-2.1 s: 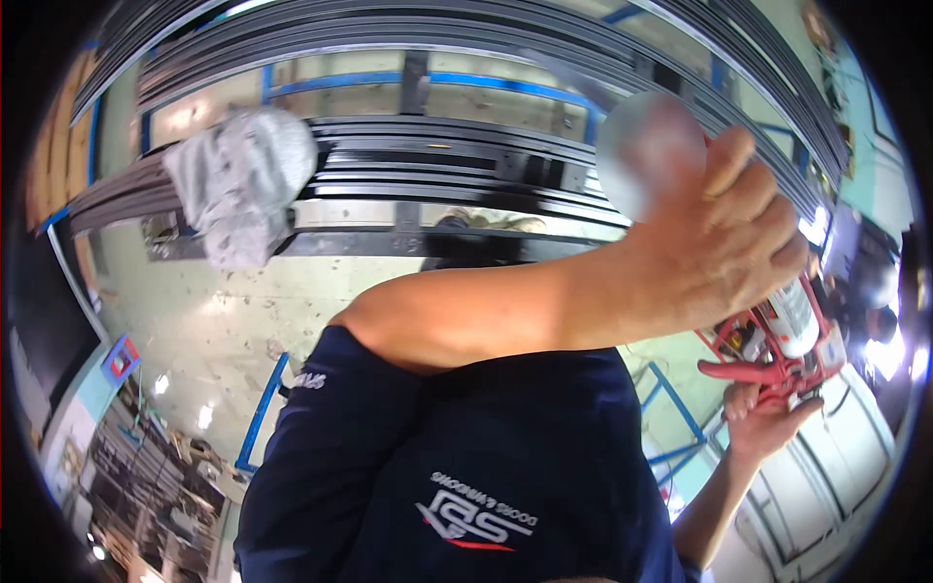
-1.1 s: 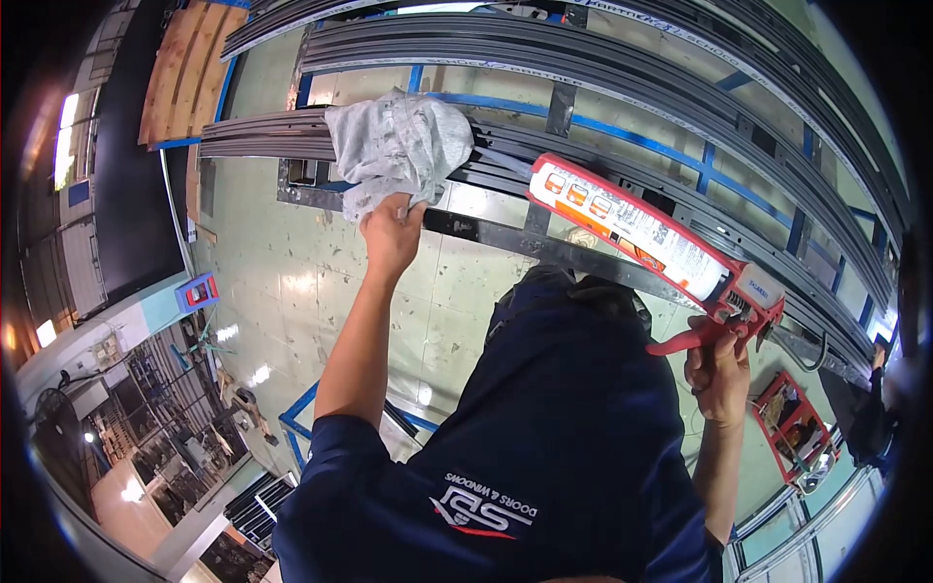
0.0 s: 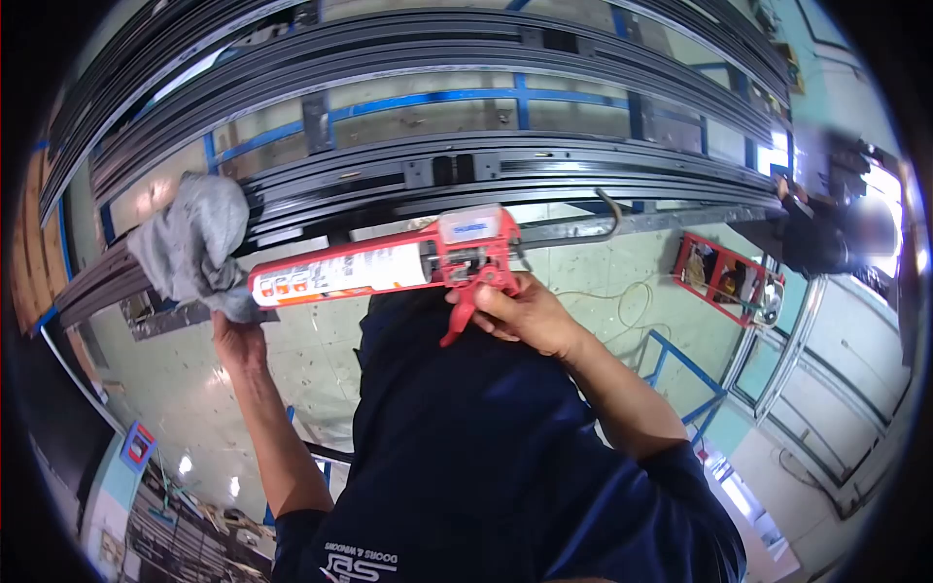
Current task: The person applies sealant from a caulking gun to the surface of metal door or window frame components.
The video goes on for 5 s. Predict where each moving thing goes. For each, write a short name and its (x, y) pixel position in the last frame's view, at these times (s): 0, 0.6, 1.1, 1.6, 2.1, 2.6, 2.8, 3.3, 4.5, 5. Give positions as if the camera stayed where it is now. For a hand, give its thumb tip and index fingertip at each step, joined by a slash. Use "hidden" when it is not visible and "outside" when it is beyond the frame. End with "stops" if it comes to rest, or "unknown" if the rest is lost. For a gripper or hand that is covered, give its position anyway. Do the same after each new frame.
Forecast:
red caulking gun with sealant tube: (408, 264) (418, 253) (416, 258) (565, 219) (718, 318) (687, 360) (664, 374) (652, 366) (650, 351) (648, 350)
grey cloth rag: (195, 245) (192, 247) (190, 259) (191, 264) (206, 267) (198, 264) stops
left hand: (218, 304)/(218, 284) (207, 311)/(215, 282) (211, 338)/(217, 305) (228, 334)/(222, 319) (257, 267)/(222, 238) (620, 246)/(604, 182) (610, 230)/(590, 165) (596, 219)/(574, 156) (592, 228)/(573, 164) (635, 217)/(622, 160)
right hand: (476, 288)/(457, 299) (492, 260)/(467, 297) (493, 259)/(483, 295) (634, 265)/(585, 273) (722, 368)/(703, 355) (696, 385)/(683, 387) (661, 381)/(658, 387) (646, 372)/(642, 385) (646, 358)/(643, 374) (647, 359)/(641, 373)

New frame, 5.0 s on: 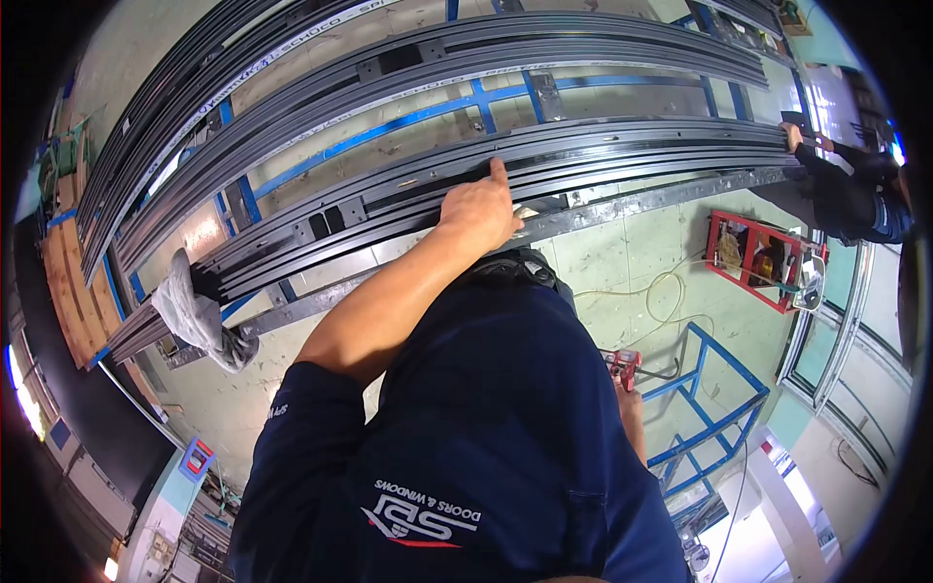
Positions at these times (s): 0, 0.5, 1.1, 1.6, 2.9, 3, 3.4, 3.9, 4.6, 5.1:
left hand: (519, 223)/(493, 160) (519, 223)/(489, 160) (517, 226)/(490, 161) (514, 226)/(489, 163) (480, 241)/(443, 181) stops

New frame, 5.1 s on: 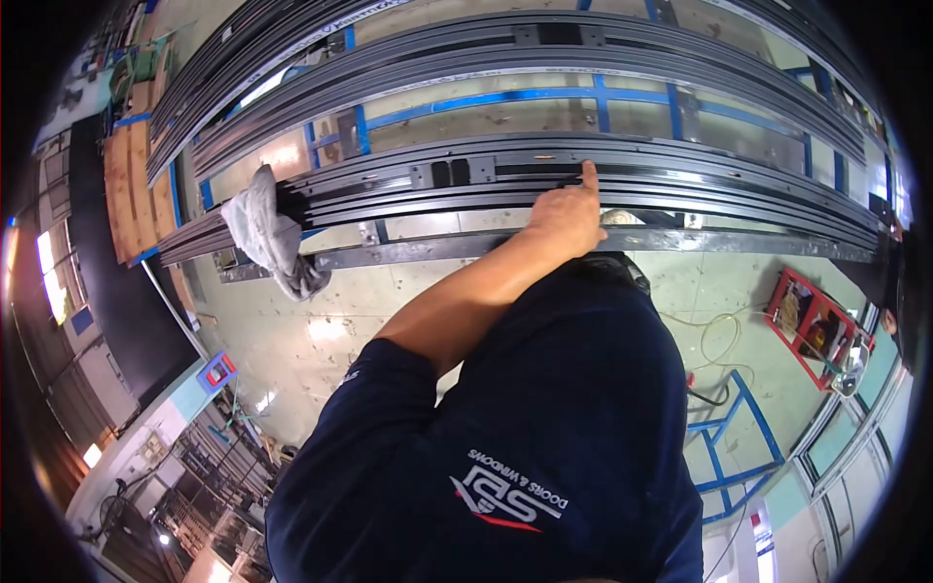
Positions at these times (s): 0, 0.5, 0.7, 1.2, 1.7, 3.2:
red caulking gun with sealant tube: (691, 383) (686, 385) (685, 385) (665, 385) (654, 379) (688, 394)
left hand: (600, 235)/(581, 164) (602, 236)/(583, 167) (602, 235)/(583, 164) (602, 238)/(588, 164) (598, 237)/(591, 158) (585, 223)/(579, 173)
right hand: (671, 392)/(663, 405) (673, 396)/(664, 405) (673, 400)/(664, 407) (665, 398)/(655, 409) (660, 395)/(652, 412) (599, 276)/(602, 279)

